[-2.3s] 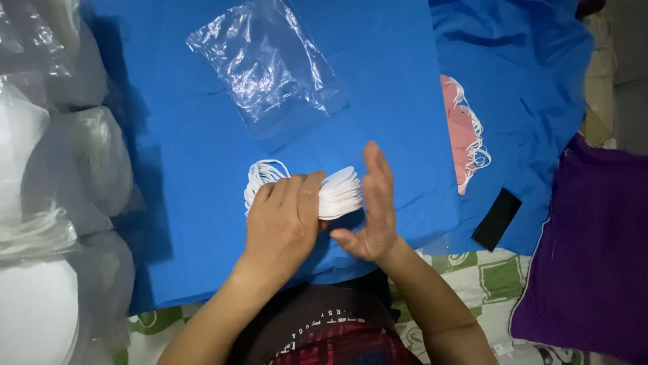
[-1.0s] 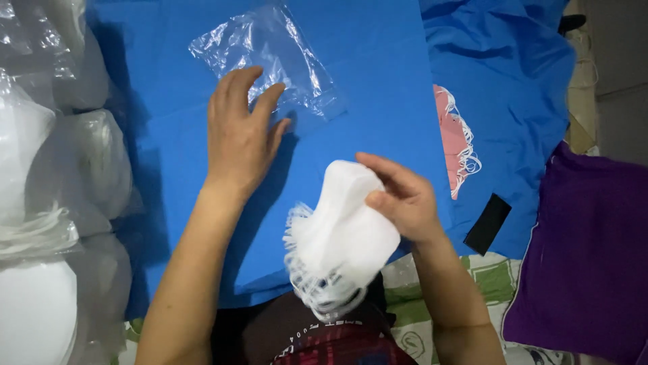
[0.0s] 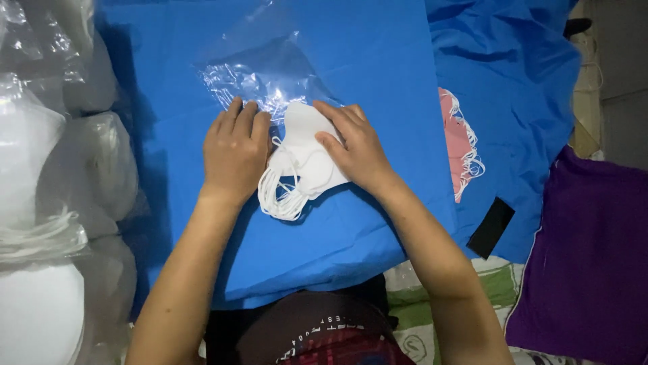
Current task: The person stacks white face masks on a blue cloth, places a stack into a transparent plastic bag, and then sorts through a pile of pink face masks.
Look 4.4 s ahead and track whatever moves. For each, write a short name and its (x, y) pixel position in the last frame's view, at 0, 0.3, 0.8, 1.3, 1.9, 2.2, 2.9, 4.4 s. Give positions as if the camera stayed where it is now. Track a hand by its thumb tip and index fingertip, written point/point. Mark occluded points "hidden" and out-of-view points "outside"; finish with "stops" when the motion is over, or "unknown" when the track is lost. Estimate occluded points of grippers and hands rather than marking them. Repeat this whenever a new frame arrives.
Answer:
stack of white face masks: (306, 157) (309, 166) (300, 157) (298, 154) (298, 155) (297, 155) (296, 144) (283, 90)
left hand: (265, 124)/(266, 113) (260, 118)/(256, 117) (258, 128)/(257, 127) (251, 132)/(249, 130) (262, 142)/(243, 114) (262, 143)/(247, 112) (261, 142)/(258, 121) (251, 135)/(243, 104)
right hand: (318, 133)/(316, 103) (313, 140)/(305, 113) (311, 129)/(308, 99) (316, 142)/(303, 119) (327, 195)/(304, 121) (316, 196)/(290, 136) (310, 149)/(291, 128) (287, 101)/(251, 84)

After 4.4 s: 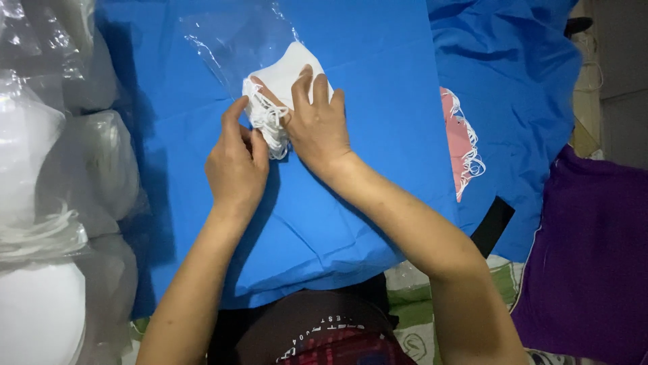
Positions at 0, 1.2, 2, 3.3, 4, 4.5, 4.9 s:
stack of white face masks: (285, 89) (279, 103) (267, 102) (271, 105) (281, 94) (271, 117) (280, 112)
transparent plastic bag: (253, 59) (247, 71) (243, 86) (252, 91) (274, 102) (269, 123) (281, 125)
left hand: (252, 134)/(245, 102) (257, 152)/(249, 107) (266, 169)/(256, 123) (291, 143)/(283, 95) (286, 151)/(286, 101) (269, 184)/(251, 141) (263, 155)/(260, 128)
right hand: (289, 100)/(253, 83) (304, 121)/(281, 84) (290, 121)/(280, 80) (322, 131)/(314, 121) (333, 160)/(327, 159) (304, 204)/(292, 190) (277, 227)/(267, 203)

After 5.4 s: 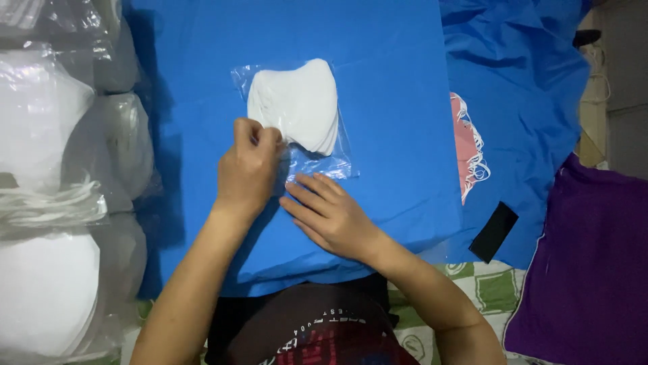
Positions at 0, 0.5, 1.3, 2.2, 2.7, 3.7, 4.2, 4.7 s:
stack of white face masks: (294, 106) (291, 104) (292, 102) (292, 103) (290, 101) (303, 118) (311, 130) (268, 249)
transparent plastic bag: (294, 120) (288, 117) (288, 110) (288, 107) (287, 103) (301, 119) (311, 131) (266, 249)
left hand: (277, 138)/(272, 139) (270, 160)/(282, 152) (276, 170)/(271, 163) (276, 167)/(277, 165) (257, 141)/(252, 140) (292, 149)/(252, 116) (304, 161)/(273, 123) (211, 282)/(152, 214)
right hand: (293, 214)/(280, 196) (319, 141)/(309, 119) (328, 144)/(322, 120) (350, 134)/(344, 135) (337, 121)/(334, 120) (343, 140)/(347, 133) (321, 157)/(353, 96) (317, 276)/(321, 172)

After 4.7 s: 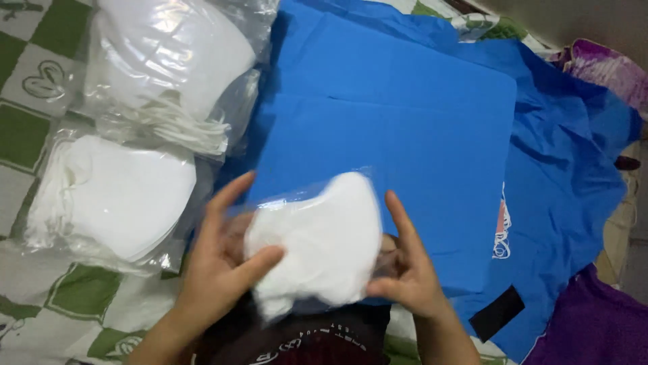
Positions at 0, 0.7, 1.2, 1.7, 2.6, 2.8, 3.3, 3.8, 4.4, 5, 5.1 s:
stack of white face masks: (316, 245) (137, 186) stops
transparent plastic bag: (312, 245) (139, 186) stops
bunch of pink face masks: (502, 218) (502, 218) (502, 218) (502, 218) (500, 200) (495, 203) (490, 202) (486, 201) (606, 216) (479, 120) (480, 120)
left hand: (277, 252)/(248, 176) (56, 216)/(12, 234) (309, 248)/(300, 231) (320, 217)/(311, 195) (324, 209)/(317, 177) (326, 207)/(318, 175) (324, 205)/(319, 176) (325, 204)/(322, 174) (327, 205)/(327, 175) (332, 210)/(332, 180) (332, 212)/(333, 180)
right hand: (369, 280)/(393, 194) (427, 242)/(428, 220) (486, 266)/(498, 260) (451, 214)/(483, 206) (475, 217)/(504, 194) (477, 213)/(482, 189) (478, 208)/(497, 191) (466, 201)/(479, 187) (605, 228)/(638, 197) (418, 106)/(471, 76) (428, 104)/(481, 78)

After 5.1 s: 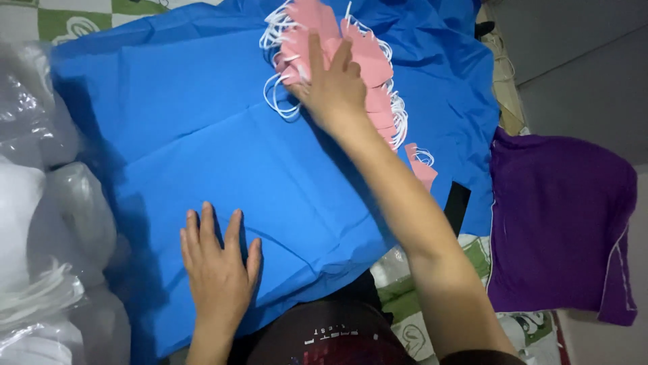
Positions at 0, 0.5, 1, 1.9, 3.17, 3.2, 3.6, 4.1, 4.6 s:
bunch of pink face masks: (339, 71) (335, 90) stops
pink face mask: (369, 56) (359, 58) (363, 57) (285, 216) (255, 220) (255, 220) (255, 220) (255, 220) hidden
pink face mask: hidden hidden hidden (357, 74) (360, 63) (360, 62) (401, 80) (281, 207) (259, 207)
left hand: (256, 240)/(237, 213) (259, 240)/(239, 213) (259, 241)/(241, 216) (276, 237)/(211, 167) (220, 206)/(209, 192) (220, 206)/(209, 193) (222, 209)/(206, 187) (248, 252)/(236, 205) (206, 223)/(199, 205)
right hand: (285, 82)/(315, 33) (389, 135)/(403, 103) (369, 94)/(374, 64) (325, 174)/(324, 153) (356, 103)/(364, 81) (356, 102)/(363, 81) (431, 97)/(430, 69) (326, 185)/(317, 161) (295, 197)/(278, 182)

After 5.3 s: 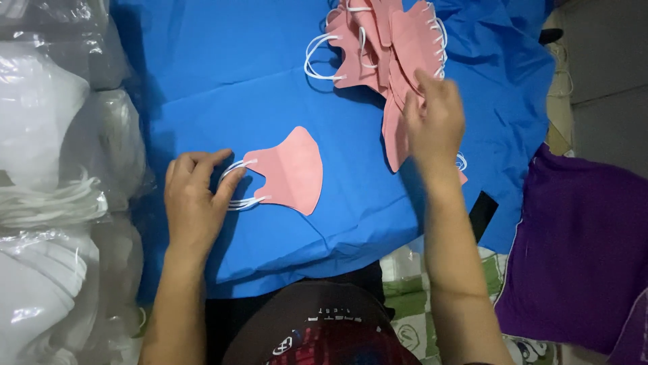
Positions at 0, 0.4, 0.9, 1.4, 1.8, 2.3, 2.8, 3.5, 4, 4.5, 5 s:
pink face mask: (415, 43) (415, 42) (475, 45) (309, 179) (284, 178) (282, 173) (290, 169) (290, 169) (290, 169) hidden hidden
pink face mask: (396, 140) (396, 140) (396, 140) (396, 140) (396, 140) (396, 140) (404, 144) (442, 182) (285, 202) (282, 173) (283, 171)
left hand: (241, 170)/(228, 154) (236, 169)/(227, 151) (241, 172)/(228, 151) (266, 199)/(258, 157) (227, 177)/(226, 157) (226, 179)/(231, 165) (241, 174)/(227, 160) (241, 172)/(229, 153) (276, 200)/(268, 179) (238, 179)/(231, 163) (233, 179)/(231, 165)
right hand: (412, 93)/(416, 76) (408, 78)/(412, 84) (501, 69)/(494, 57) (359, 171)/(357, 147) (323, 178)/(310, 158) (321, 177)/(307, 162) (397, 146)/(408, 128) (448, 192)/(434, 199) (348, 183)/(331, 169) (317, 161)/(315, 137) (310, 165)/(313, 147)

